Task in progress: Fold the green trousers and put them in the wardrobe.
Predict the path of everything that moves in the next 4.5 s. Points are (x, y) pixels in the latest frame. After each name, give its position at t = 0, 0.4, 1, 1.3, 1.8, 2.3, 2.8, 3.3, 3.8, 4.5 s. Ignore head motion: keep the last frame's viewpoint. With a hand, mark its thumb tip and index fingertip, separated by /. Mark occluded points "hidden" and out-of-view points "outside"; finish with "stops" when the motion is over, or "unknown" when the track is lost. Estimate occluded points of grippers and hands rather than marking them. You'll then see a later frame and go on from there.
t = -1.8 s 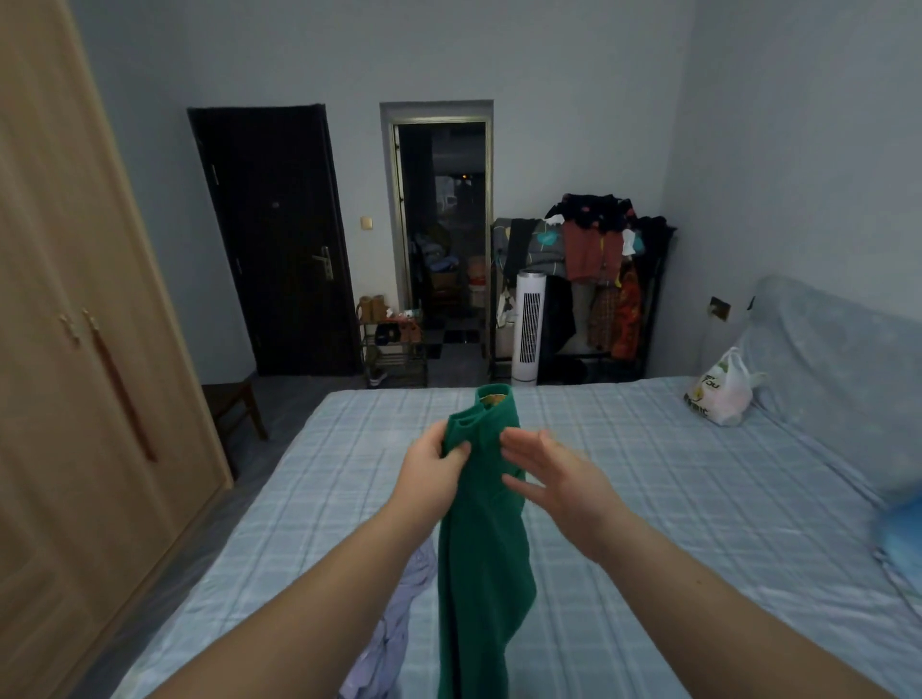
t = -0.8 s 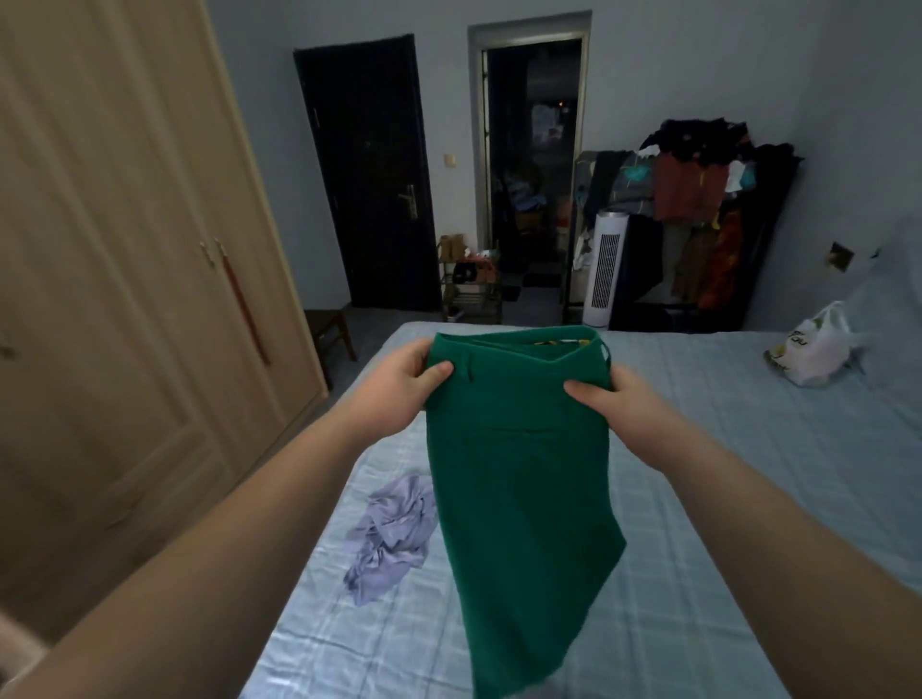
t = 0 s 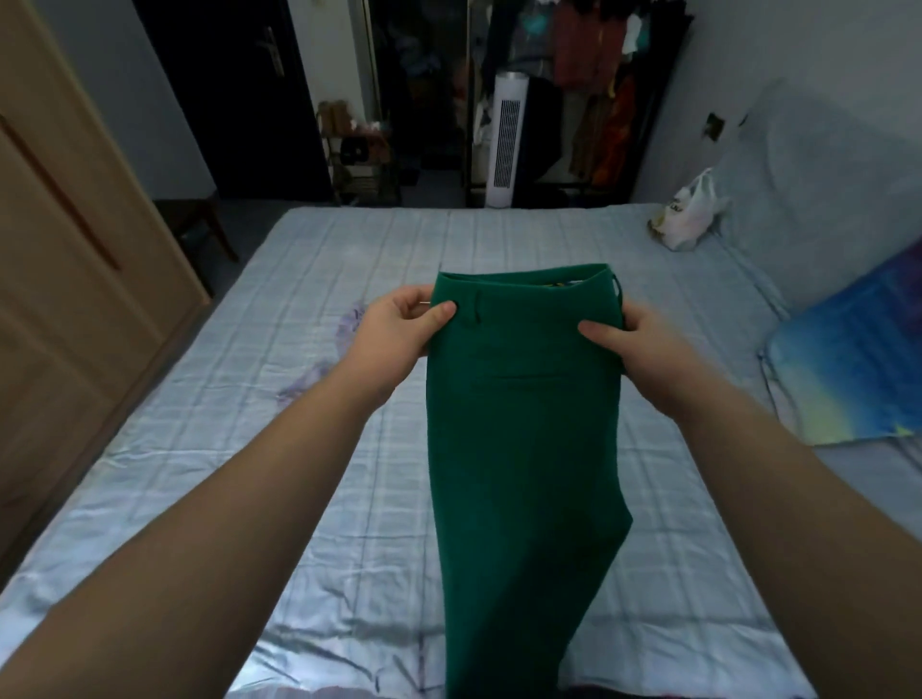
green trousers: (524, 476) (521, 382) (505, 410) (505, 423) (506, 467) (504, 466) (504, 478) (501, 496) (502, 413) (497, 409)
left hand: (450, 309)/(456, 302) (475, 310)/(476, 311) (466, 356)/(461, 352) (462, 381)/(456, 373) (465, 498)/(459, 486) (479, 586)/(478, 585) (476, 616)/(470, 620) (465, 624)/(452, 600) (455, 460)/(466, 452) (465, 373)/(465, 379)
right hand: (578, 325)/(572, 309) (535, 315)/(539, 315) (521, 358)/(523, 354) (527, 382)/(522, 370) (552, 495)/(560, 481) (535, 592)/(539, 597) (543, 627)/(545, 632) (555, 638)/(550, 607) (553, 481)/(536, 456) (519, 372)/(518, 376)

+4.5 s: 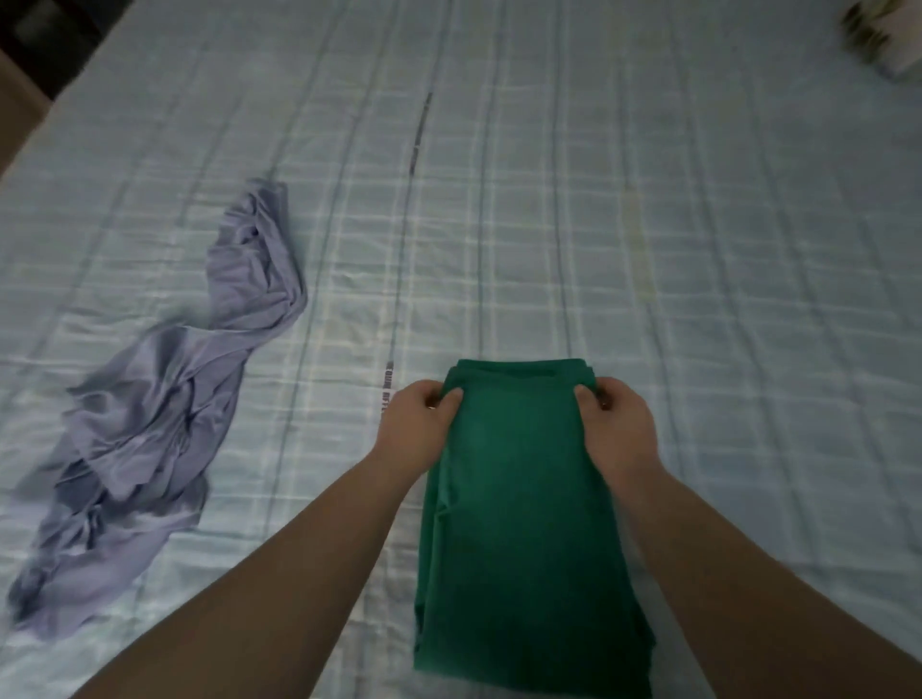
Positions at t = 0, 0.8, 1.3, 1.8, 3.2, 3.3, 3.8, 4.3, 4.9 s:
green trousers: (526, 526) (525, 519) (525, 519) (525, 519) (527, 535) (529, 573) outside outside outside
left hand: (456, 386)/(455, 392) (504, 408)/(483, 361) (501, 414)/(492, 364) (516, 529)/(508, 469) (440, 643)/(494, 593) (438, 683)/(493, 625) outside outside (402, 691)/(400, 685)
right hand: (581, 385)/(575, 393) (536, 410)/(551, 371) (544, 410)/(551, 367) (548, 567)/(554, 507) (617, 681)/(574, 605) outside/(586, 636) outside outside outside

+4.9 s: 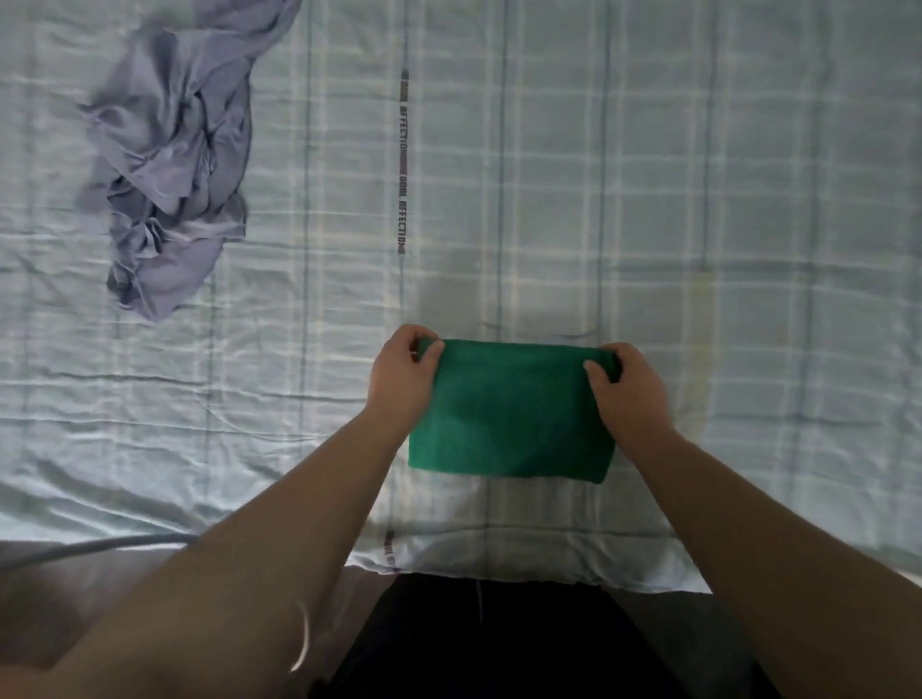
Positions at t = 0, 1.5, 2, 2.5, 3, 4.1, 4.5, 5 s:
green trousers: (511, 409) (517, 410) (511, 415) (117, 589) hidden hidden hidden outside
left hand: (437, 340)/(435, 338) (459, 392)/(428, 383) (447, 401)/(445, 392) outside unknown
right hand: (591, 361)/(599, 356) (575, 402)/(607, 391) (578, 419)/(582, 387) (246, 507)/(220, 408) unknown

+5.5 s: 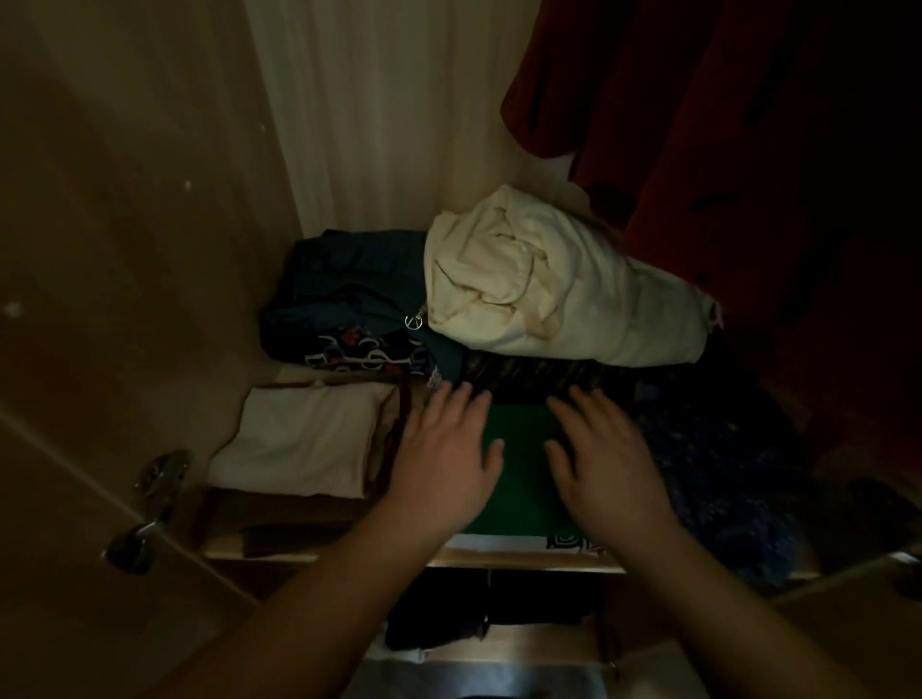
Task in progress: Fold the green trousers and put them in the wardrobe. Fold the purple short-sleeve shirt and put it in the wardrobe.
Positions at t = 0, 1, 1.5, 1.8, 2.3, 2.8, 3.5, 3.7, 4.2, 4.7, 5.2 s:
left hand: (498, 433)/(483, 384) outside unknown
right hand: (554, 441)/(559, 402) outside unknown

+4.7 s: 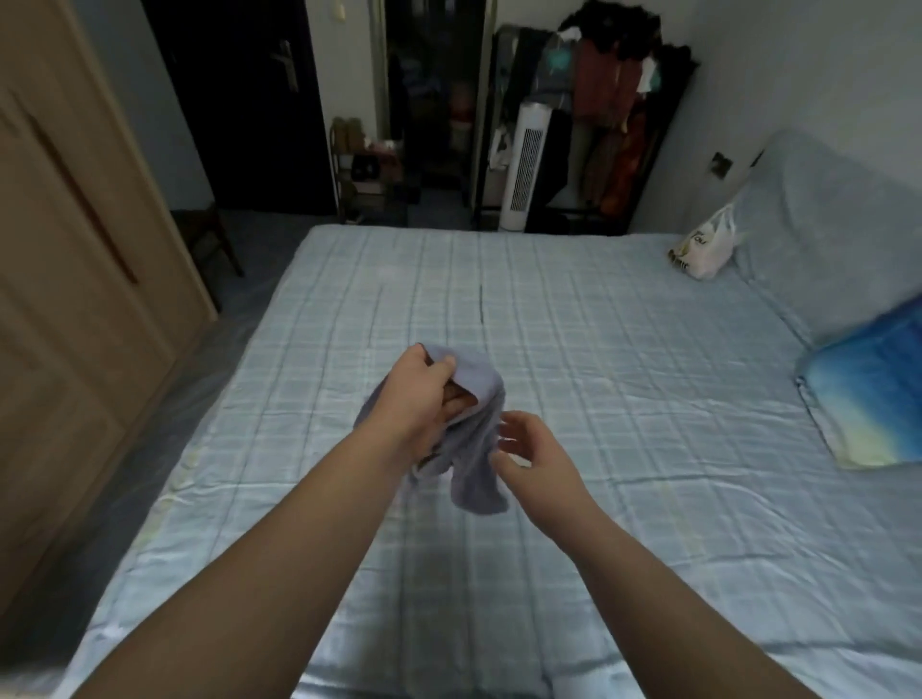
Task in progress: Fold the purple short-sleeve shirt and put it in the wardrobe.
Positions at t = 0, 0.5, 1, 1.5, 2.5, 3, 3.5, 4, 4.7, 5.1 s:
purple short-sleeve polo shirt: (468, 425) (570, 569) (594, 578) (687, 597) (756, 553) (681, 587) (580, 611) outside outside (667, 514)
left hand: (447, 363)/(458, 363) (555, 377)/(560, 366) (569, 413)/(568, 428) (502, 458)/(518, 398) (571, 397)/(555, 410) (461, 284)/(469, 295) (327, 273)/(338, 288) (260, 318)/(254, 369) (405, 364)/(374, 395) (497, 352)/(478, 372)
right hand: (494, 453)/(495, 422) (604, 493)/(611, 457) (686, 415)/(678, 422) (758, 302)/(722, 295) outside (843, 345)/(842, 358) (765, 413)/(787, 427) (815, 462)/(799, 439) (816, 425)/(846, 443) (735, 373)/(754, 386)

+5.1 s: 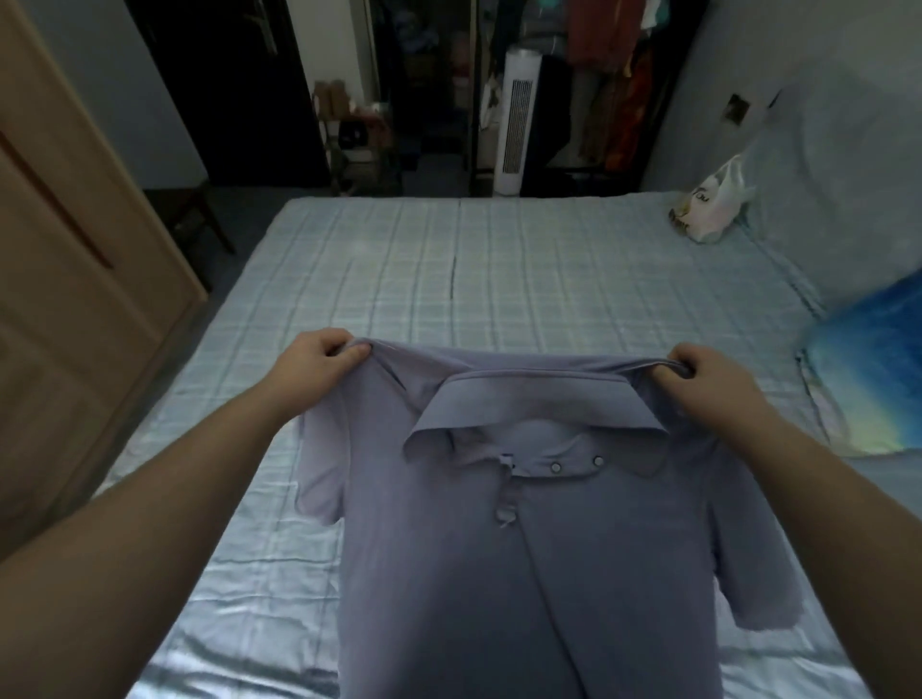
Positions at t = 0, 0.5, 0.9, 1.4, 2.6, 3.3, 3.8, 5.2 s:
purple short-sleeve polo shirt: (526, 548) (530, 442) (509, 437) (510, 427) (514, 455) (509, 462) (516, 493) (514, 463)
left hand: (366, 346)/(344, 370) (437, 350)/(435, 359) (441, 365)/(437, 364) (488, 378)/(492, 369) (471, 497)/(474, 485) (415, 567)/(438, 539) (404, 645)/(446, 602) (636, 453)/(632, 432)
right hand: (657, 367)/(677, 383) (591, 350)/(594, 359) (566, 364)/(567, 368) (540, 377)/(535, 367) (554, 510)/(549, 493) (600, 569)/(582, 533) (651, 672)/(612, 624) (650, 428)/(658, 426)

